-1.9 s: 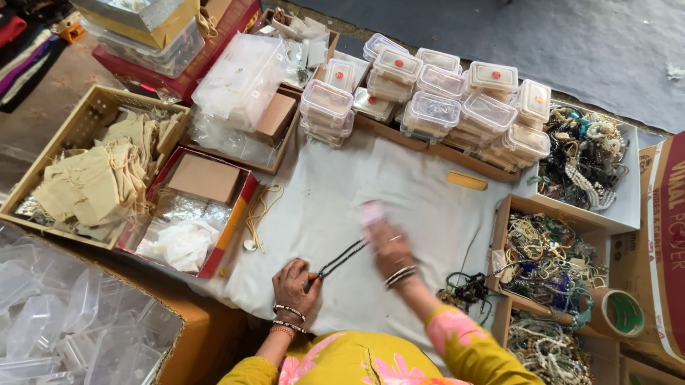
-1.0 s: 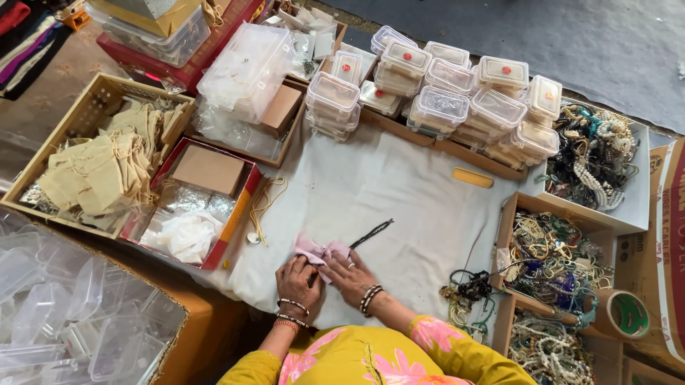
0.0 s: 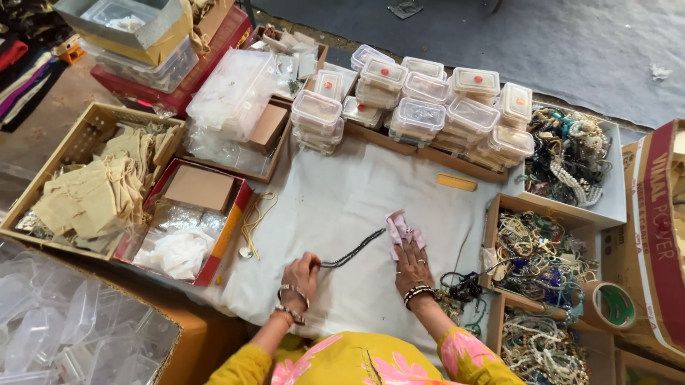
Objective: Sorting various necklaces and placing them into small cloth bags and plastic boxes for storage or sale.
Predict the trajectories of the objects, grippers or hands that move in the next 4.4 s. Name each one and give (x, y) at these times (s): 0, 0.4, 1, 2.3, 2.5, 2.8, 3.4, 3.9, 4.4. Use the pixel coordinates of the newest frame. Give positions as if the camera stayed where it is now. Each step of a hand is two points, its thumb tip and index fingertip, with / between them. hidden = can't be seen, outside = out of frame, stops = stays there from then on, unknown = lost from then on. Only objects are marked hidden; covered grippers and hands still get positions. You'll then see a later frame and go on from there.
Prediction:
pink wiping cloth: (400, 230) (400, 231) (399, 229) (378, 213) (392, 205) (330, 250) (338, 243) (406, 205) (377, 219)
black beaded necklace: (351, 252) (368, 195) (346, 251) (351, 256) (353, 255) (364, 242) (363, 250) (359, 255) (349, 263)
left hand: (317, 265)/(317, 261) (367, 196)/(371, 194) (327, 295)/(326, 287) (327, 284)/(327, 278) stops
right hand: (400, 262)/(397, 245) (398, 264)/(397, 246) (397, 257)/(393, 242) (390, 240)/(375, 225) (395, 234)/(387, 223) (345, 279)/(335, 266) (352, 270)/(343, 260) (401, 228)/(396, 221) (384, 250)/(374, 240)

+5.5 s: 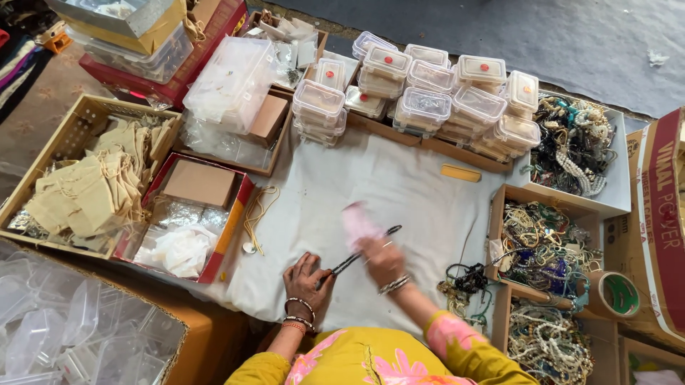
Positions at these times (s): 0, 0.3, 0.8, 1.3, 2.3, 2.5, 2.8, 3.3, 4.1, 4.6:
pink wiping cloth: (361, 225) (373, 222) (337, 249) (433, 209) (445, 222) stops
black beaded necklace: (356, 256) (351, 261) (373, 245) (365, 253) (362, 256) (363, 256) (361, 258) (385, 254) (343, 267) (372, 261)
left hand: (330, 279)/(326, 275) (330, 279)/(327, 275) (330, 279)/(326, 275) (329, 279)/(327, 275) (325, 280)/(326, 272) (326, 282)/(327, 274) (336, 272)/(335, 255) (368, 272)/(375, 281) (335, 245)/(342, 233) (365, 267)/(371, 274)
right hand: (364, 250)/(362, 244) (380, 249)/(373, 241) (352, 270)/(344, 264) (433, 231)/(429, 223) (398, 252)/(403, 246) (400, 254)/(404, 250) (397, 257)/(398, 255) (416, 232)/(415, 228) (361, 290)/(359, 285) (379, 246)/(374, 248)

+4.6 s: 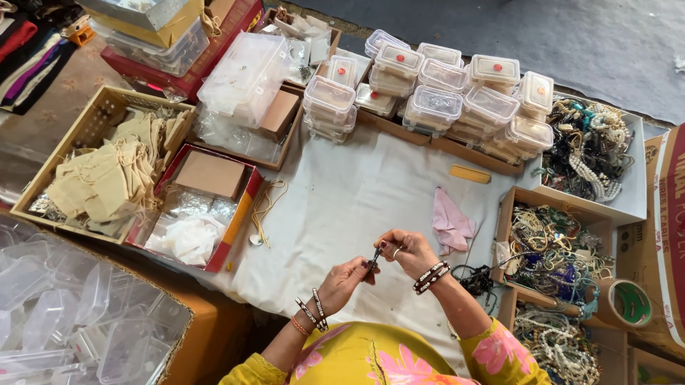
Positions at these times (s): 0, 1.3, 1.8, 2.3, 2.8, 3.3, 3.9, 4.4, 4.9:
black beaded necklace: (375, 259) (357, 252) (357, 261) (359, 264) (320, 244) (281, 221) stops
left hand: (367, 265)/(373, 272) (344, 249)/(352, 258) (346, 254)/(354, 263) (353, 260)/(350, 258) (312, 243)/(315, 244) (276, 218)/(276, 222) (277, 225)/(268, 217) (323, 261)/(326, 257) (340, 259)/(343, 254)
right hand: (382, 244)/(377, 247) (363, 256)/(361, 253) (368, 258)/(365, 256) (368, 261)/(370, 258) (380, 260)/(382, 256) (393, 260)/(395, 259) (392, 260)/(394, 260) (449, 259)/(442, 252) (470, 263)/(459, 254)

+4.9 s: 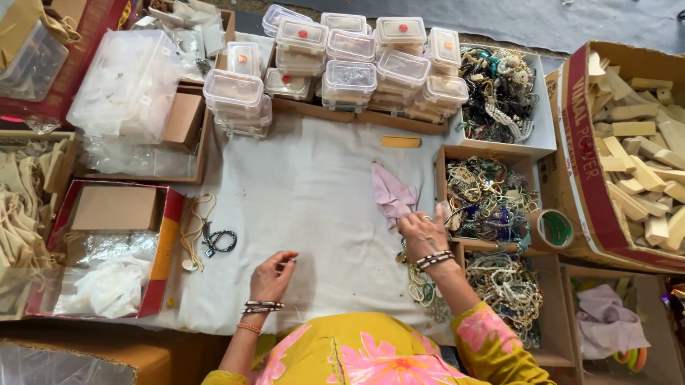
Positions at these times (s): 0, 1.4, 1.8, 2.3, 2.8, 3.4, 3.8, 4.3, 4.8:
pink wiping cloth: (392, 195) (392, 195) (392, 195) (392, 195) (392, 195) (392, 195) (392, 195) (379, 186) (282, 243)
dark beaded necklace with square pendant: hidden (341, 257) (330, 256) (334, 272) (340, 254) (336, 247) (324, 226) (316, 231) (320, 223)
left hand: (291, 261)/(293, 255) (332, 274)/(334, 257) (329, 263)/(328, 257) (331, 268)/(330, 264) (334, 273)/(339, 268) (293, 285)/(303, 279) (294, 268)/(296, 262) (287, 270)/(286, 265) (289, 272)/(284, 273)
right hand: (417, 232)/(406, 225) (355, 248)/(350, 257) (335, 270)/(338, 259) (335, 263)/(334, 248) (353, 243)/(348, 234) (377, 214)/(375, 207) (361, 197)/(361, 189) (387, 205)/(378, 193) (306, 273)/(290, 264)

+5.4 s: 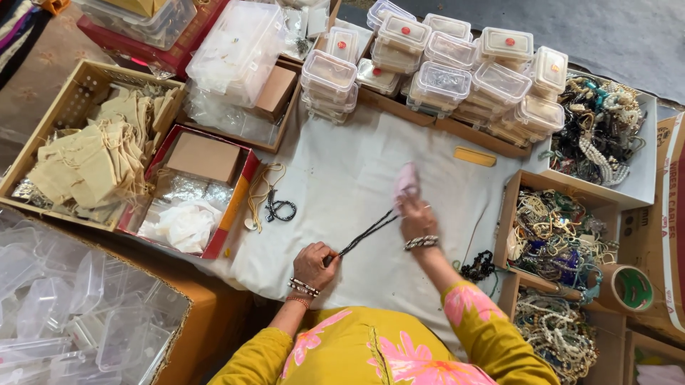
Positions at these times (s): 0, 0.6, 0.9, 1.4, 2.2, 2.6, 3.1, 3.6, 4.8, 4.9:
pink wiping cloth: (407, 186) (409, 187) (352, 217) (422, 186) (421, 188) (352, 223) (428, 187) (367, 213) (434, 189) (414, 195)
dark beaded necklace with square pendant: (368, 231) (371, 231) (383, 221) (377, 229) (376, 230) (385, 225) (379, 229) (382, 225) (380, 229) (371, 234)
right hand: (402, 209)/(396, 200) (418, 212)/(406, 202) (373, 242)/(355, 231) (424, 212)/(412, 202) (419, 213)/(411, 206) (357, 249)/(350, 245) (428, 210)/(423, 206) (380, 243)/(365, 235) (426, 211)/(424, 207) (403, 220)/(400, 213)

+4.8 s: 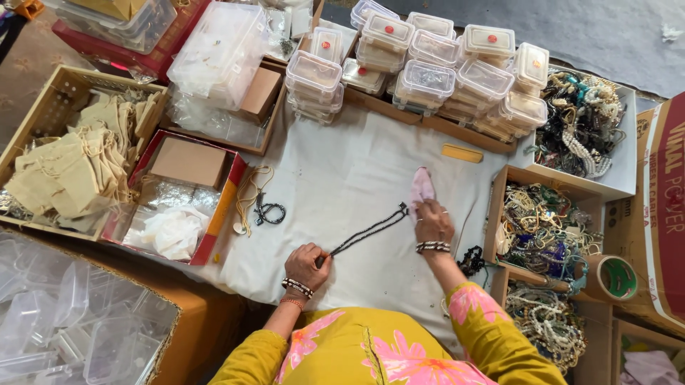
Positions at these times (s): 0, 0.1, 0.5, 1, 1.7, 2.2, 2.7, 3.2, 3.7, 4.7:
pink wiping cloth: (422, 188) (402, 195) (383, 200) (350, 214) (415, 192) (391, 199) (451, 193) (454, 203) (454, 203) (353, 219)
dark beaded necklace with square pendant: (370, 230) (362, 235) (364, 234) (375, 226) (369, 232) (362, 238) (371, 232) (368, 238) (372, 212) (371, 225)
left hand: (329, 257)/(323, 259) (329, 257)/(323, 259) (329, 258)/(323, 260) (329, 257)/(323, 260) (329, 258)/(323, 260) (329, 258)/(323, 261) (332, 259)/(329, 248) (327, 257)/(327, 254) (332, 238)/(326, 237) (330, 256)/(325, 258)
right hand: (416, 210)/(414, 206) (393, 220)/(390, 213) (401, 228)/(383, 218) (367, 244)/(354, 236) (406, 214)/(406, 208) (402, 226)/(389, 215) (432, 215)/(431, 203) (406, 225)/(400, 218) (418, 207)/(415, 200) (371, 240)/(355, 231)

